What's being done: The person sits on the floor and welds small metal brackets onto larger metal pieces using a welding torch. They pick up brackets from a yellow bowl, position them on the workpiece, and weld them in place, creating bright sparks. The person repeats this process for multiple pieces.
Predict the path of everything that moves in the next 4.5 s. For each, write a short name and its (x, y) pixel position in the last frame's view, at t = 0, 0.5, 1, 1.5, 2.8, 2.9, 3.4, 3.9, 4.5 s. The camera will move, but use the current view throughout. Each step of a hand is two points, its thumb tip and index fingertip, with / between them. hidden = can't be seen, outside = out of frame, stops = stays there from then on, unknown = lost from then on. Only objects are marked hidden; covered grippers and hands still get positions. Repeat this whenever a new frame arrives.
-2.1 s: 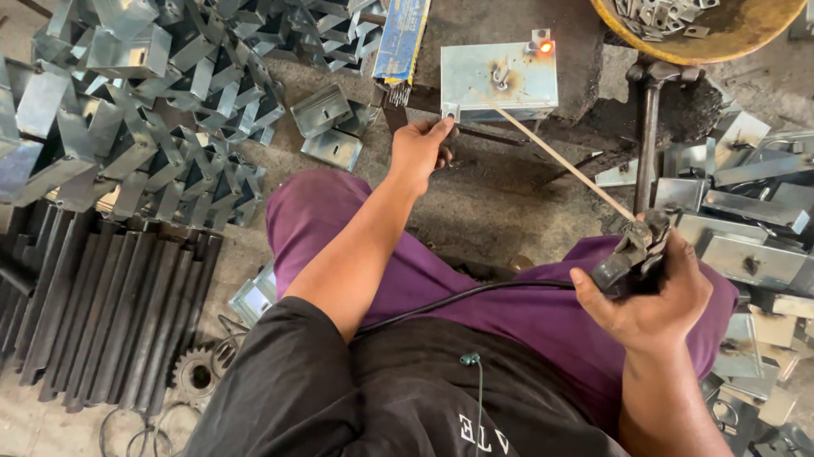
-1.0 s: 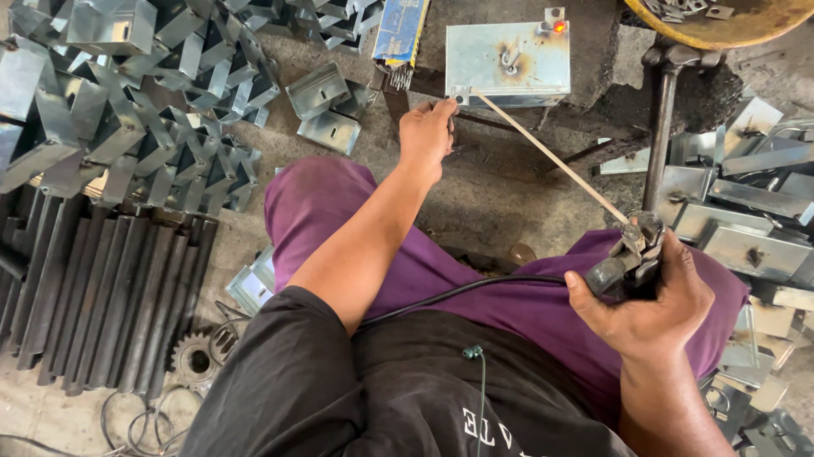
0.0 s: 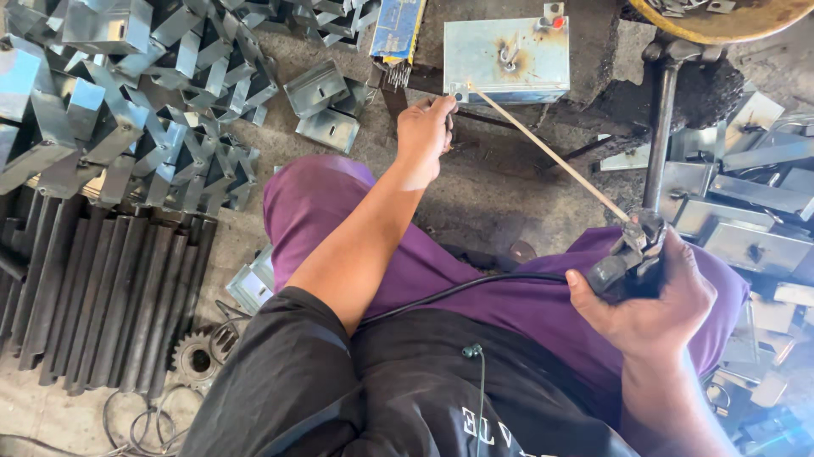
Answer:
welding electrode holder with rod: (632, 256) (635, 257) (636, 254) (642, 257) (661, 249) (643, 250) (446, 273) (418, 248) (419, 234)
small metal bracket with hole: (458, 91) (464, 91) (463, 89) (463, 88) (453, 92) (448, 91) (410, 97) stops
left hand: (451, 99)/(452, 113) (453, 96)/(453, 111) (449, 98)/(450, 103) (454, 91)/(452, 105) (454, 96)/(454, 107) (453, 97)/(454, 108) (494, 180)/(488, 169) (492, 173)/(487, 155) (496, 179)/(488, 159)
right hand: (575, 269)/(645, 229) (578, 271)/(644, 230) (578, 270)/(645, 224) (583, 270)/(650, 230) (594, 266)/(671, 231) (576, 274)/(661, 222) (439, 300)/(463, 246) (417, 277)/(426, 225) (414, 265)/(424, 212)

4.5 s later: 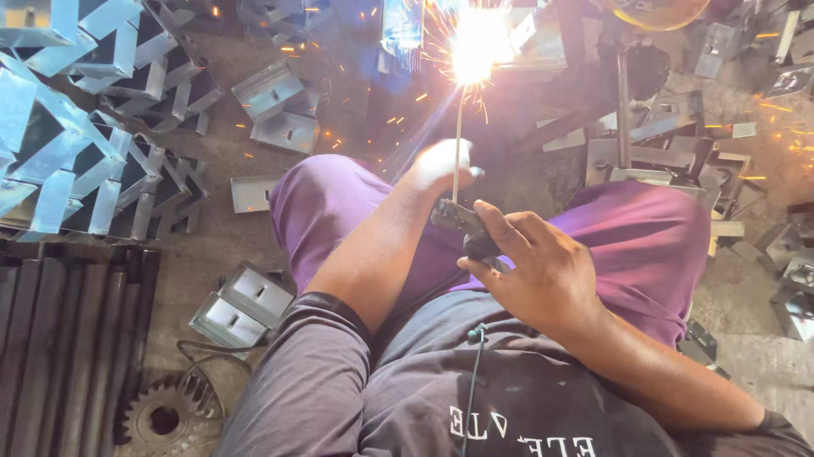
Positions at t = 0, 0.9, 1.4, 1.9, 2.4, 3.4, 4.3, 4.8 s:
welding electrode holder with rod: (471, 228) (462, 232) (471, 231) (501, 232) (777, 185) (682, 353) (768, 409) (768, 409)
galvanized metal box: (515, 41) (515, 41) (515, 41) (515, 41) (515, 41) (544, 69) hidden hidden
small stack of metal brackets: hidden hidden hidden hidden (484, 156) hidden hidden (548, 116)
left hand: (482, 177)/(467, 161) (487, 176)/(472, 159) (483, 177)/(470, 162) (484, 179)/(472, 157) (494, 170)/(492, 155) (483, 55)/(482, 59) (748, 109)/(744, 95) (566, 115)/(546, 110)
right hand: (465, 263)/(479, 204) (469, 259)/(483, 200) (471, 256)/(485, 202) (482, 260)/(500, 200) (680, 190)/(711, 171) (665, 339)/(644, 346) (685, 419)/(670, 424) (770, 327)/(758, 326)

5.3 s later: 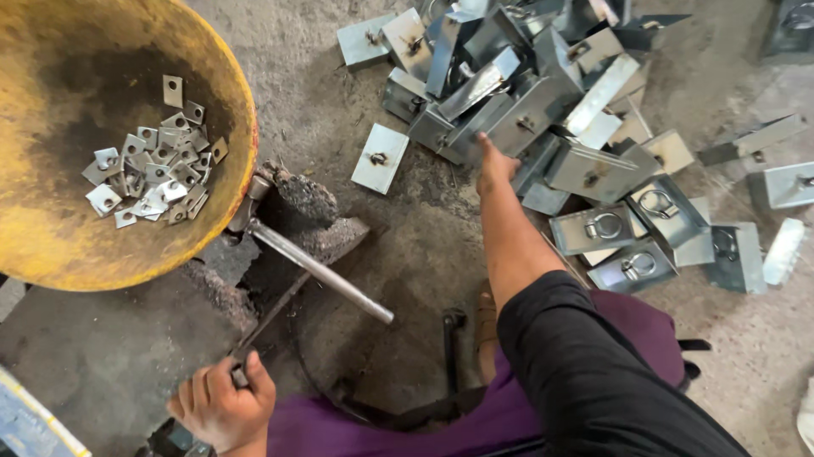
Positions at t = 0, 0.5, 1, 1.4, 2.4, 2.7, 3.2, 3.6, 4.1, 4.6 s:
galvanized metal box: (525, 119) (552, 102) (476, 54) (155, 380) (233, 403) (234, 400) (224, 400) (217, 413) (202, 414) (202, 414)
small metal bracket with hole: hidden hidden hidden hidden hidden hidden hidden (199, 190) (182, 204) (261, 420)
small stack of metal brackets: (239, 376) (257, 385) (271, 375) (262, 396) outside (234, 451) (228, 454) outside outside (288, 438)
left hand: (251, 351)/(234, 368) (269, 358)/(248, 372) (279, 357)/(258, 372) (319, 379)/(307, 400) (243, 437)/(224, 447) (238, 434)/(223, 441) (230, 437)/(214, 444) (223, 446)/(209, 452) (238, 454)/(226, 454) (256, 430)/(270, 418)
right hand: (481, 134)/(513, 154) (509, 112)/(555, 130) (474, 94)/(487, 83) (249, 381)/(180, 345) (287, 373)/(213, 373) (209, 292)/(190, 255) (226, 208)/(201, 191) (205, 198)/(192, 186) (178, 213)/(174, 207) (258, 423)/(237, 418)

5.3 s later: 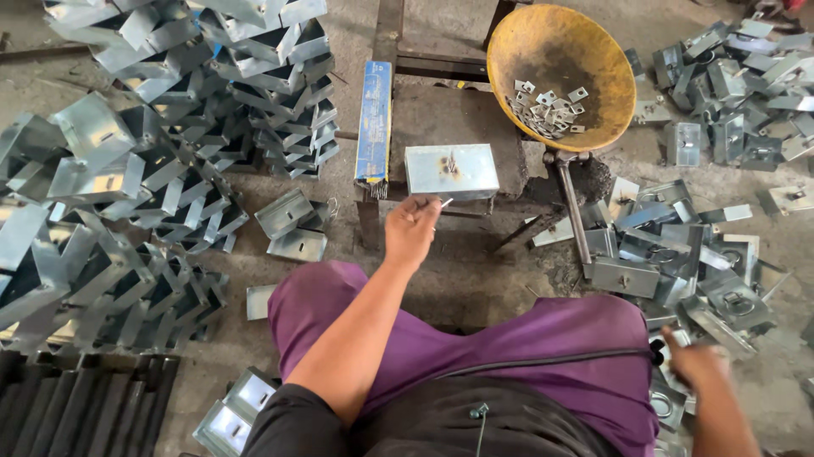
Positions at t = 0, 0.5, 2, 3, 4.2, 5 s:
welding electrode holder with rod: (659, 349) (743, 325) (580, 276) (582, 272) (643, 275) (643, 274)
small metal bracket with hole: (445, 203) (426, 201) (416, 200) (417, 198) (405, 188) (412, 196)
left hand: (438, 205)/(438, 203) (420, 204)/(419, 205) (410, 203)/(411, 213) (410, 202)/(411, 209) (398, 201)/(403, 206) (417, 205)/(412, 210)
right hand: (650, 320)/(650, 338) (745, 303)/(740, 297) (534, 309)/(577, 264) (534, 306)/(573, 271) (606, 308)/(636, 267) (602, 322)/(630, 282)

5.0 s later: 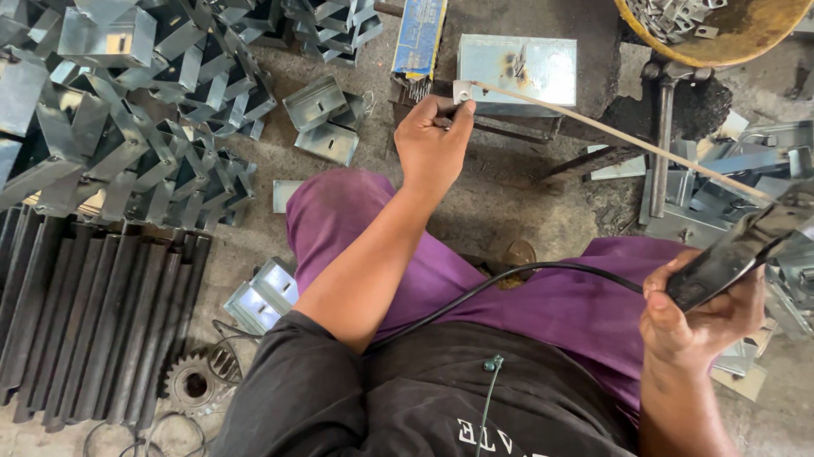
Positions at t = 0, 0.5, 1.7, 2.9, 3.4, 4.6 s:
welding electrode holder with rod: (740, 248) (730, 254) (637, 253) (626, 251) (684, 257) (757, 313)
small metal bracket with hole: (464, 93) (467, 93) (467, 97) (474, 96) hidden (408, 74)
left hand: (467, 106)/(460, 111) (459, 99)/(466, 104) (462, 104)/(466, 115) (465, 101)/(467, 115) (447, 96)/(448, 125) (418, 87)/(423, 88)
right hand: (659, 292)/(714, 253) (653, 296)/(701, 259) (571, 280)/(652, 239) (566, 272)/(650, 230) (604, 274)/(677, 252) (724, 304)/(753, 292)

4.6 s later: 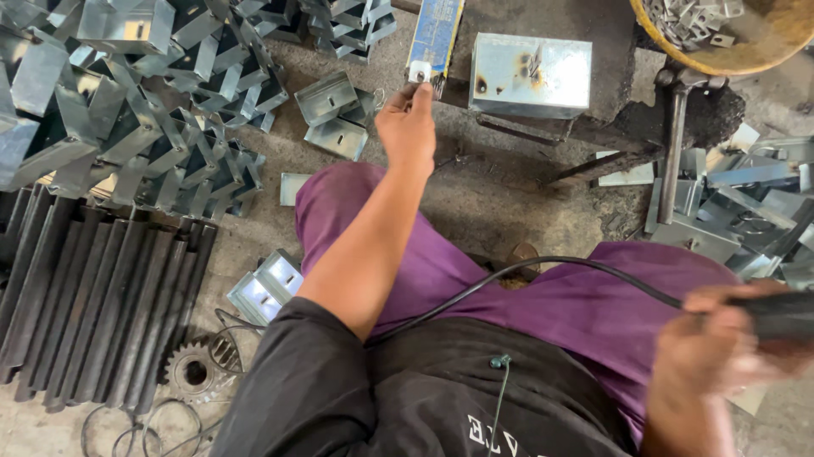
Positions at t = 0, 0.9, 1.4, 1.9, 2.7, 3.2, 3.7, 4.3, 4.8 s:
welding electrode holder with rod: (769, 317) (736, 262) (794, 251) (785, 238) (785, 258) (802, 278) (789, 255) (785, 251) (786, 285)
small metal bracket with hole: (420, 72) (471, 98) stops
left hand: (429, 86)/(434, 87) (478, 108)/(480, 113) (477, 109)/(482, 116) (475, 108)/(480, 113) (478, 109)/(483, 118) (476, 106)/(482, 118) (478, 108)/(484, 119) (476, 107)/(482, 113) (476, 113)/(481, 113)
right hand: (737, 308)/(766, 297) (648, 267)/(756, 252) (730, 257)/outside (726, 245)/(808, 235) (730, 252)/(795, 253) (782, 255)/(796, 271) (741, 242)/outside (728, 248)/outside (739, 273)/outside

